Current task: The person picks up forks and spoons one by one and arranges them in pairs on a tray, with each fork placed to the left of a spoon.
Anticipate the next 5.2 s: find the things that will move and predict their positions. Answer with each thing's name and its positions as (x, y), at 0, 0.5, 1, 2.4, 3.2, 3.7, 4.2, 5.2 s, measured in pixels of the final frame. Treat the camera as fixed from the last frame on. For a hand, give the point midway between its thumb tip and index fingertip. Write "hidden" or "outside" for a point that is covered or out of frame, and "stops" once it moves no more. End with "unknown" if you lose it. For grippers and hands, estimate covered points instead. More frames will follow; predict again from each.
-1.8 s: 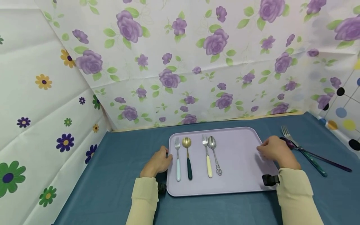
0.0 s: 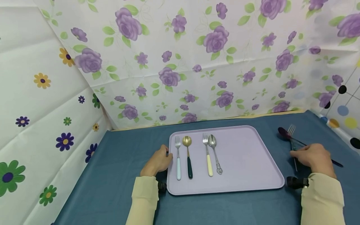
green-handled fork: (293, 149) (290, 154) (281, 154) (236, 148) stops
long purple spoon: (305, 145) (305, 145) (305, 145) (305, 145) (305, 145) (306, 150) (295, 150) (267, 148)
right hand: (290, 153) (283, 155) (275, 155) (235, 153) (246, 148) (294, 149) unknown

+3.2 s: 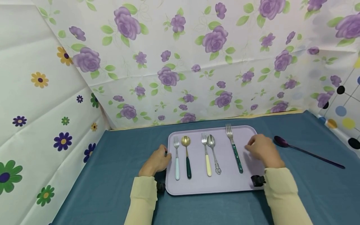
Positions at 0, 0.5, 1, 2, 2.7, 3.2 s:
long purple spoon: (306, 151) (304, 150) (291, 149) (265, 148) (244, 148) (242, 148)
right hand: (244, 148) (293, 149) unknown

